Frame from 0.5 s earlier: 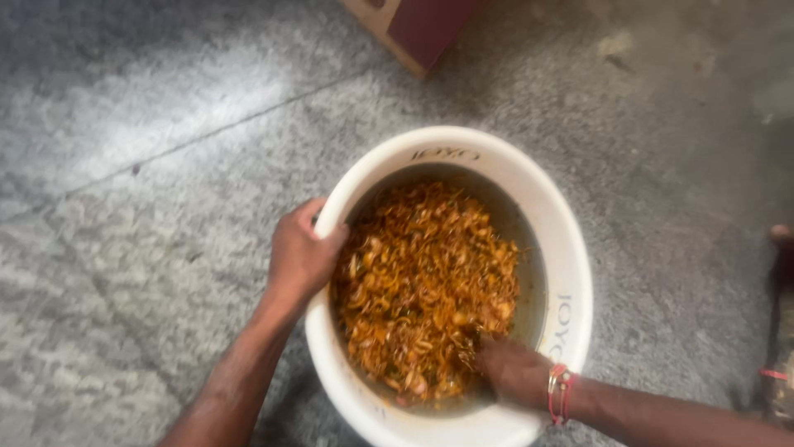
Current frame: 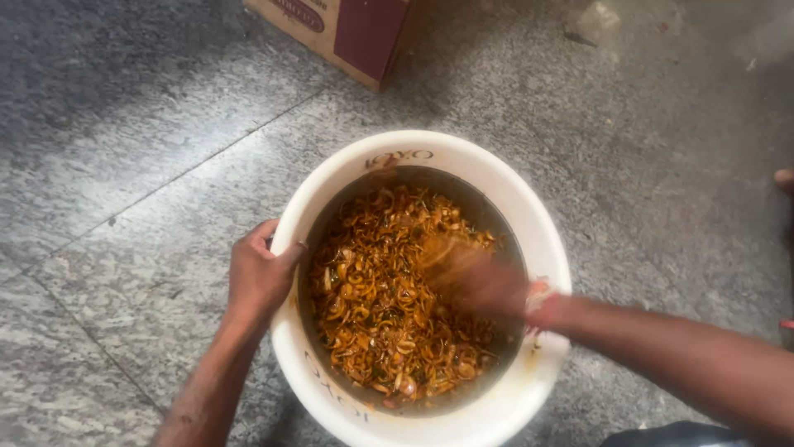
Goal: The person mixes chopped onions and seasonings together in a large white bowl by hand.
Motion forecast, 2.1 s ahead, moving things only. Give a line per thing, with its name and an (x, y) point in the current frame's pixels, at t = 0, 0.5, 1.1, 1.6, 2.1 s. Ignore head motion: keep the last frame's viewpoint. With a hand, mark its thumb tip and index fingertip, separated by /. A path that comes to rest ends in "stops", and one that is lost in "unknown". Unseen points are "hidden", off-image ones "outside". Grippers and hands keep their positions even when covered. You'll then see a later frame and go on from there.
large white plastic bowl: (419, 292) (332, 266) (367, 303) (375, 304) (379, 302)
seasoned chopped onion mixture: (399, 296) (381, 290) (396, 320) (379, 305) (382, 304)
left hand: (301, 247)/(297, 227) (337, 236)/(328, 229) (286, 198)/(278, 187) (303, 201)/(293, 187) (309, 206)/(298, 194)
right hand: (463, 222)/(452, 214) (429, 238)/(429, 236) (454, 274)/(439, 252) (471, 260)/(461, 241) (502, 259)/(485, 250)

